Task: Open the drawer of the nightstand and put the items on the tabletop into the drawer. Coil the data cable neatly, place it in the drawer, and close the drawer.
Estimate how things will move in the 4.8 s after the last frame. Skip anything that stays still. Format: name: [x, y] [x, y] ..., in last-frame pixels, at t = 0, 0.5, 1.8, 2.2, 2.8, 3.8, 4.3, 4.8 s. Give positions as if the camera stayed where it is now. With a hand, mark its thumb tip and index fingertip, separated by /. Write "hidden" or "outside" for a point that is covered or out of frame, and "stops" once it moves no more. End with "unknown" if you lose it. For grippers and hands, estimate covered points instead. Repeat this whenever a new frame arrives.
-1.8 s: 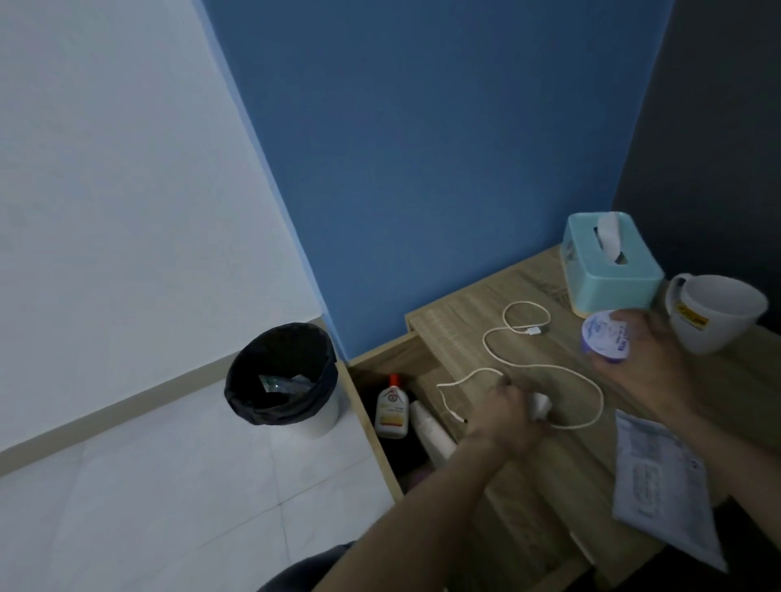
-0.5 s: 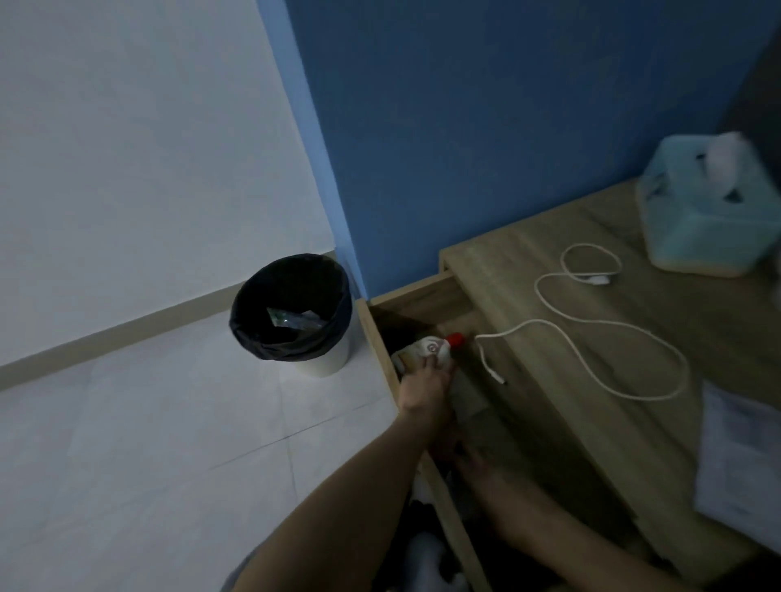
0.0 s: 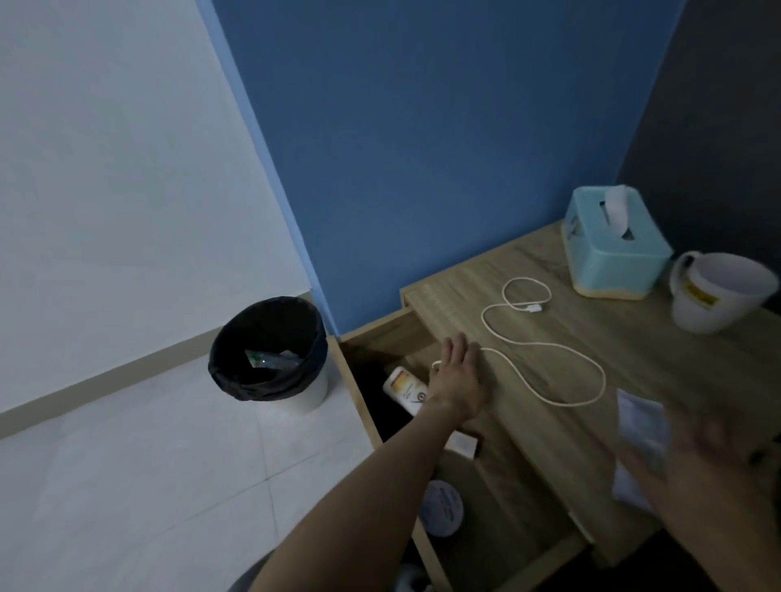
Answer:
white data cable: [537, 344] [537, 344] [537, 344] [537, 344] [537, 344] [596, 237] hidden hidden
flat grey-white pouch: [644, 446] [625, 446] [498, 454] [430, 466] [418, 469] hidden hidden hidden
left hand: [483, 377]/[474, 340] [467, 370]/[460, 336] [451, 372]/[455, 333] [443, 369]/[452, 335] [452, 366]/[454, 334] [551, 149]/[563, 166] unknown

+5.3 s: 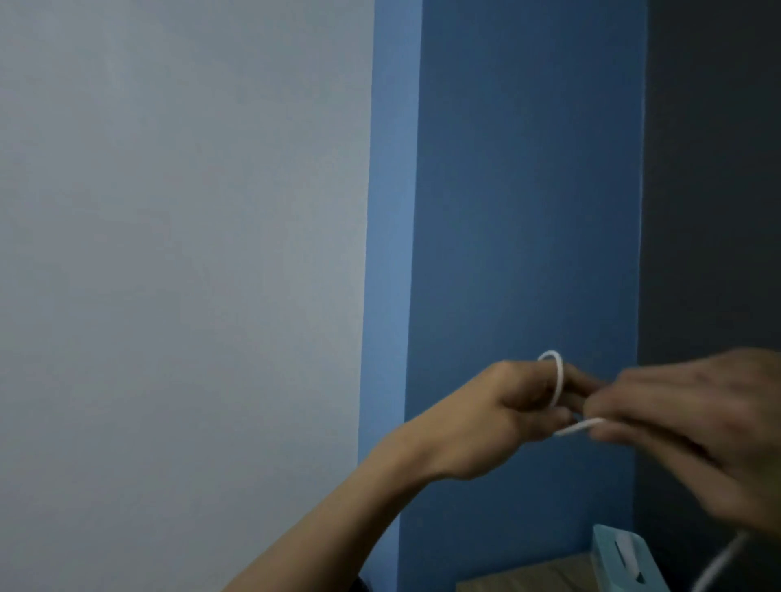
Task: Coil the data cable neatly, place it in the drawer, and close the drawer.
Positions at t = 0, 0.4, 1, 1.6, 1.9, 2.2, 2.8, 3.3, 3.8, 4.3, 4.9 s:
white data cable: [561, 397] [581, 343] [568, 385] [578, 408] [557, 390] [534, 380] [550, 402] [567, 409] [559, 427] [513, 377] [546, 411]
left hand: [552, 405]/[587, 401] [591, 398]/[646, 426] [553, 374]/[617, 421] [586, 423]/[641, 474] [591, 409]/[647, 453] [562, 367]/[619, 395] [554, 406]/[603, 459] [610, 442]/[662, 495] [586, 414]/[624, 476] [526, 381]/[563, 396] [558, 425]/[595, 490]
right hand: [592, 421]/[594, 448] [599, 318]/[594, 324] [574, 380]/[569, 390] [575, 371]/[566, 362] [552, 385]/[521, 405] [521, 445]/[524, 479] [559, 415]/[589, 428] [541, 387]/[505, 414] [565, 400]/[527, 425] [512, 459]/[482, 489] [547, 370]/[528, 379]

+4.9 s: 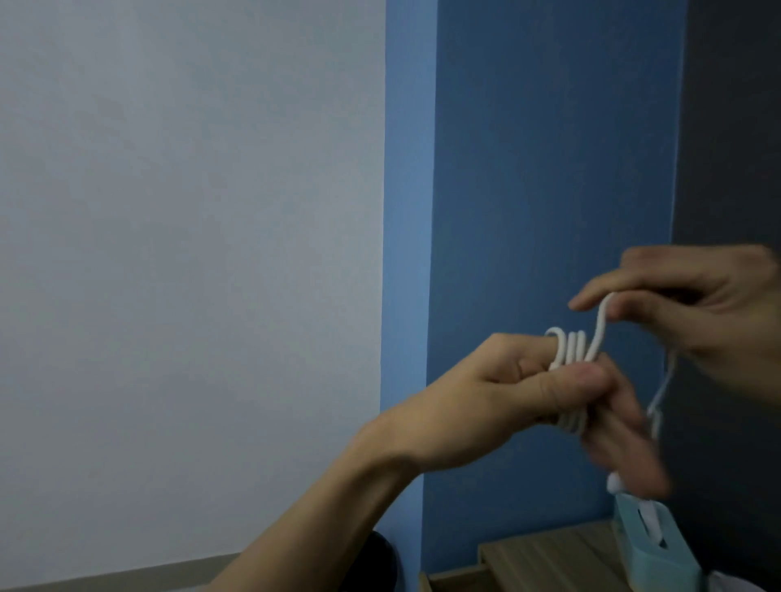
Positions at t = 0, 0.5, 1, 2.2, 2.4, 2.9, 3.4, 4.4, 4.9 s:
white data cable: [576, 366] [509, 314] [554, 360] [547, 342] [546, 306] [473, 281] [519, 334] [552, 374] [517, 359]
left hand: [591, 375]/[630, 435] [534, 320]/[573, 321] [567, 370]/[589, 413] [567, 359]/[592, 379] [565, 327]/[601, 318] [493, 284]/[525, 273] [509, 306]/[522, 353] [566, 328]/[583, 407] [500, 285]/[513, 383]
right hand: [582, 313]/[560, 329] [516, 472]/[475, 465] [617, 276]/[592, 307] [587, 257]/[565, 282] [534, 330]/[538, 385] [555, 463]/[558, 429] [598, 315]/[583, 386] [580, 377]/[527, 363] [518, 343]/[507, 341]

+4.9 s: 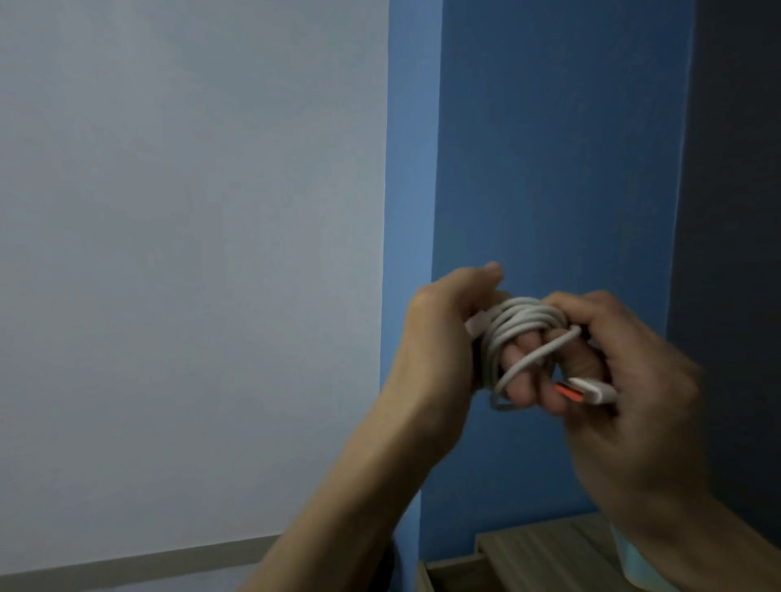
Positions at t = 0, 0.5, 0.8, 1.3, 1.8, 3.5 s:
white data cable: [527, 344] [560, 316] [555, 307] [555, 316] [587, 317] [528, 344]
left hand: [511, 269]/[523, 369] [564, 317]/[563, 278] [551, 281]/[583, 254] [531, 273]/[565, 278] [567, 296]/[588, 287] [511, 308]/[519, 337]
right hand: [529, 328]/[516, 327] [584, 304]/[545, 309] [575, 298]/[542, 313] [592, 318]/[588, 323] [544, 353]/[532, 297] unknown

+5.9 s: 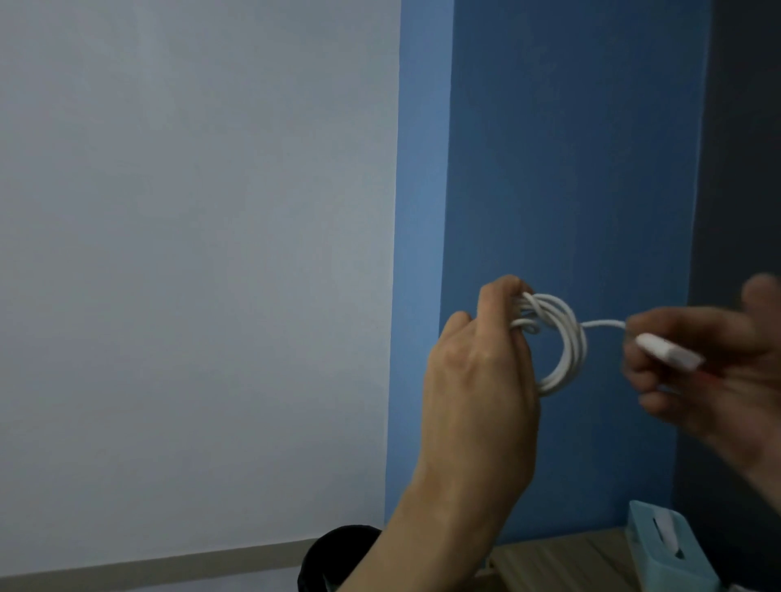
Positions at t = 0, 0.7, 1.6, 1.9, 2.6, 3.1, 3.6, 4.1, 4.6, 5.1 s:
white data cable: [553, 339] [575, 335] [569, 390] [560, 397] [549, 396] [532, 420] [521, 435] [547, 454] [553, 462] [564, 465]
left hand: [505, 324]/[535, 290] [568, 347]/[585, 309] [509, 364]/[550, 350] [486, 359]/[521, 362] [546, 392]/[519, 411] [526, 381]/[520, 413] [520, 406]/[503, 429] [545, 431]/[536, 433] [530, 446]/[539, 451] [545, 456]/[557, 451]
right hand: [678, 282]/[617, 306] [584, 390]/[564, 320] [666, 428]/[562, 404] [654, 429]/[552, 399] [619, 406]/[543, 374] [604, 443]/[529, 413] [621, 478]/[541, 444] [580, 452]/[526, 420] [560, 456]/[546, 457] [614, 489]/[551, 443]

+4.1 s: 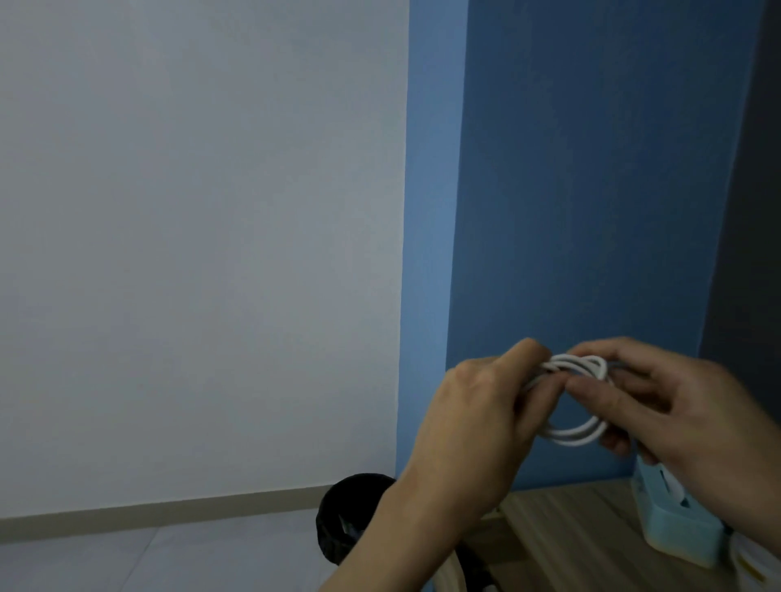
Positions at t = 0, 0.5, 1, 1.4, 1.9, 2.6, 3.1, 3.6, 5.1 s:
white data cable: [571, 397] [573, 409] [587, 410] [577, 415] [541, 474] [517, 569] outside outside hidden
wooden nightstand drawer: [492, 557] [492, 557] [492, 557] [492, 557] [492, 557] [492, 557] [492, 557] [519, 565] outside
left hand: [567, 375]/[556, 378] [548, 394]/[557, 399] [563, 403]/[576, 398] [548, 405]/[563, 392] [523, 468]/[530, 455] [499, 565]/[506, 561] outside/[481, 577] outside/[487, 579] [567, 542]/[546, 514]
right hand: [619, 387]/[548, 362] [580, 403]/[566, 403] [652, 429]/[574, 387] [649, 473]/[561, 407] [555, 477]/[533, 456] [523, 572]/[518, 565] outside outside outside

